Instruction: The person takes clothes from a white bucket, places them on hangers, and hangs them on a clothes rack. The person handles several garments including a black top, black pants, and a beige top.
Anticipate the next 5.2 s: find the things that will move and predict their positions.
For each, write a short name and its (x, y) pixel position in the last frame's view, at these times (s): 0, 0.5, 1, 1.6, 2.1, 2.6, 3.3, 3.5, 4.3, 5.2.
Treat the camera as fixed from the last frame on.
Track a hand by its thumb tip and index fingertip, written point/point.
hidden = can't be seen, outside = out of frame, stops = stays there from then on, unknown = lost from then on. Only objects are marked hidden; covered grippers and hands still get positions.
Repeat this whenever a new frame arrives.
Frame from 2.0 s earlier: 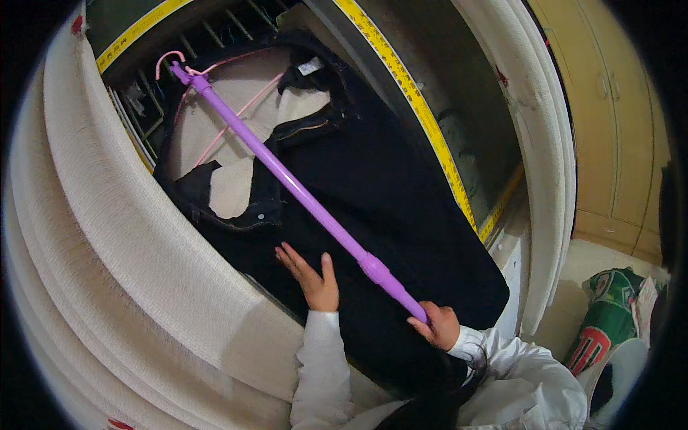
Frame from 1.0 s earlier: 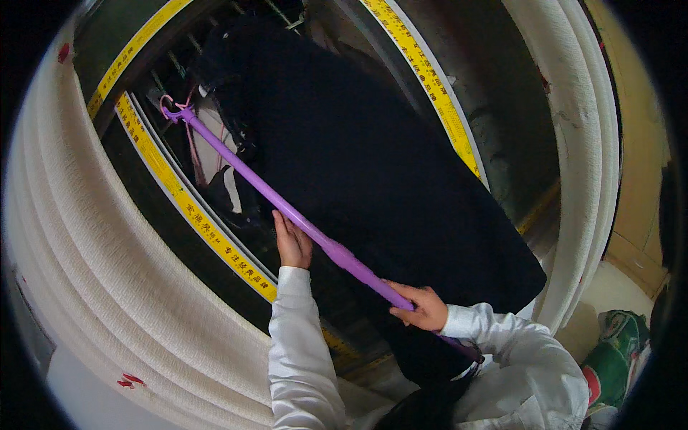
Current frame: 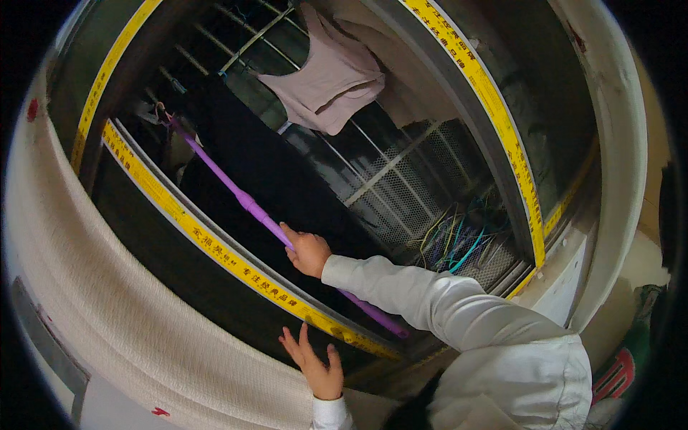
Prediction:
purple clothes pole: (263, 218) (271, 215) (261, 204) (235, 230) (285, 229) (360, 226) hidden hidden hidden hidden
black fleece-lined pants: (274, 177) (277, 177) (291, 162) (265, 206) hidden hidden hidden hidden hidden hidden
left hand: (330, 348)/(306, 327) (316, 356)/(303, 342) (317, 357)/(311, 346) (336, 348)/(320, 330) (328, 360)/(318, 347) (399, 342)/(409, 337) (562, 382)/(564, 391) (582, 421)/(579, 428) (601, 400)/(616, 378) unknown
right hand: (291, 250)/(286, 222) (301, 250)/(296, 225) (282, 230)/(275, 202) (265, 251)/(254, 231) (267, 286)/(255, 271) (401, 272)/(394, 242) unknown

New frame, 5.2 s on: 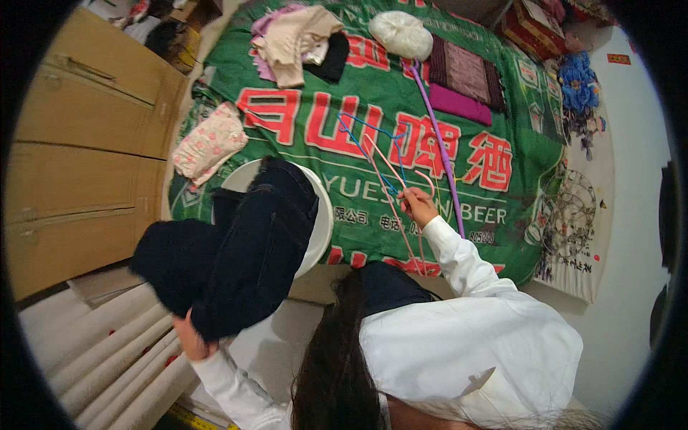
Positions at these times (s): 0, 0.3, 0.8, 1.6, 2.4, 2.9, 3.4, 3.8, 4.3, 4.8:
dark jeans with blue stripes: (231, 253) (151, 363) (221, 424) outside outside (242, 425) outside (264, 410) (264, 405) (209, 409)
pink plastic hanger: (400, 204) (325, 254) (244, 383) outside (215, 427) (271, 261) outside outside (258, 407) (269, 422)
left hand: (194, 303)/(188, 288) (193, 418)/(181, 404) (256, 419)/(238, 419) outside outside outside (240, 412)/(236, 403) (236, 386)/(237, 379) (228, 406)/(209, 395) (217, 391)/(203, 384)
right hand: (404, 188)/(399, 197) (312, 207)/(296, 227) (159, 375)/(179, 381) outside outside/(230, 418) (223, 328)/(218, 310) outside/(220, 422) outside/(306, 426) (229, 367)/(253, 376) (240, 396)/(267, 393)

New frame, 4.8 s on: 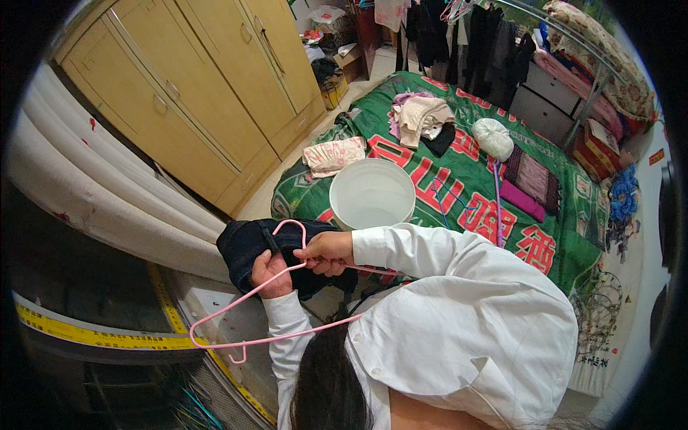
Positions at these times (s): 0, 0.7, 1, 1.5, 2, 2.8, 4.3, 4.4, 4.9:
dark jeans with blue stripes: (253, 249) (258, 252) (303, 289) (297, 300) (301, 302) (299, 269) (264, 287) (264, 278) (293, 288)
pink plastic hanger: (285, 301) (275, 327) (278, 334) (274, 339) (286, 320) (208, 204) (237, 269) (240, 267) (258, 275)
left hand: (266, 253)/(261, 239) (270, 261)/(264, 250) (255, 271)/(254, 260) (245, 290)/(253, 287) (251, 291)/(246, 271) (268, 282)/(253, 273) (198, 326)/(189, 317) (193, 325)/(183, 314) (252, 292)/(228, 277)
right hand: (294, 251)/(316, 262) (289, 273)/(315, 280) (275, 282)/(299, 287) (259, 296)/(281, 301) (292, 292)/(297, 294) (222, 195)/(218, 209) (268, 236)/(273, 229) (269, 237)/(274, 228) (258, 277)/(266, 267)

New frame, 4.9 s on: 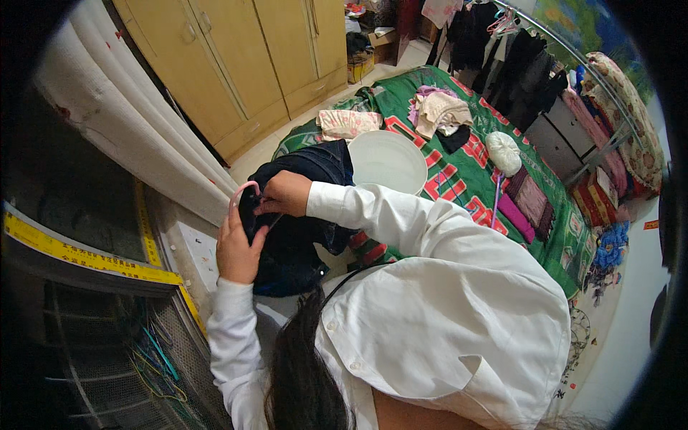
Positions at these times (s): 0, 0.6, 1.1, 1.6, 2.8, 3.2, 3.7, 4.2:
purple clothes pole: (496, 201) (496, 201) (496, 201) (487, 248) (252, 288) (204, 300) hidden hidden
dark jeans with blue stripes: (296, 231) (288, 235) (308, 250) (264, 244) (187, 252) (145, 293) hidden hidden
pink plastic hanger: (261, 210) (251, 217) (276, 235) (218, 244) (103, 317) (74, 370) hidden hidden
left hand: (250, 226)/(229, 204) (237, 225)/(230, 213) (265, 240)/(261, 229) (212, 231)/(184, 232) (77, 337)/(60, 326) unknown
right hand: (262, 211)/(270, 204) (305, 200)/(287, 178) (351, 227)/(351, 206) (474, 289)/(481, 292) (395, 268)/(392, 263) (354, 283)/(354, 281) (252, 325)/(257, 314) (182, 349)/(188, 337)

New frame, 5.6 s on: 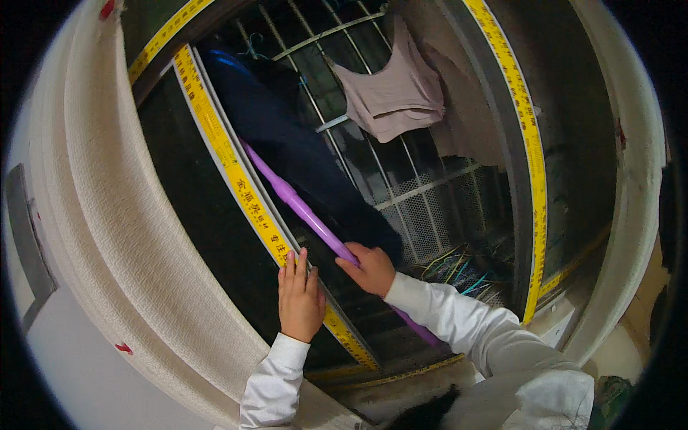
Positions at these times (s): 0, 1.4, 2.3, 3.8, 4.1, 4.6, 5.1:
purple clothes pole: (317, 226) (294, 195) (301, 178) (607, 326) hidden hidden hidden
dark jeans with blue stripes: (296, 150) (317, 141) (326, 145) hidden hidden hidden hidden
left hand: (316, 288)/(314, 270) (315, 292)/(312, 276) (317, 291)/(314, 276) (493, 267)/(479, 222) (557, 314)/(567, 272) (614, 350)/(628, 328) unknown
right hand: (339, 262)/(343, 249) (331, 250)/(334, 235) (337, 230)/(339, 214) outside unknown

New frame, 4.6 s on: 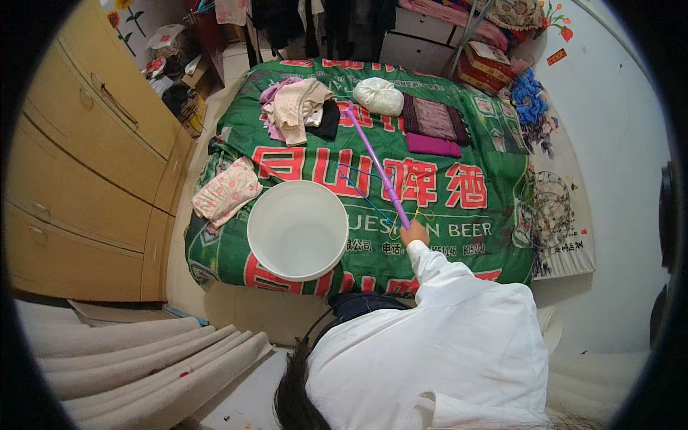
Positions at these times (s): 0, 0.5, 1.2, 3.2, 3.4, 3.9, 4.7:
purple clothes pole: (380, 170) (393, 193) stops
thin blue and yellow wire hangers: (371, 191) (364, 187) hidden (203, 189) (227, 207) (317, 176) (320, 172)
left hand: outside/(161, 425) (150, 356)/(144, 344) (100, 291)/(100, 280) unknown
right hand: (403, 227)/(410, 226) (385, 216)/(389, 212) (255, 247)/(254, 245) (193, 216)/(197, 222) (203, 230)/(206, 235) (294, 189)/(299, 193) (290, 192)/(288, 197)

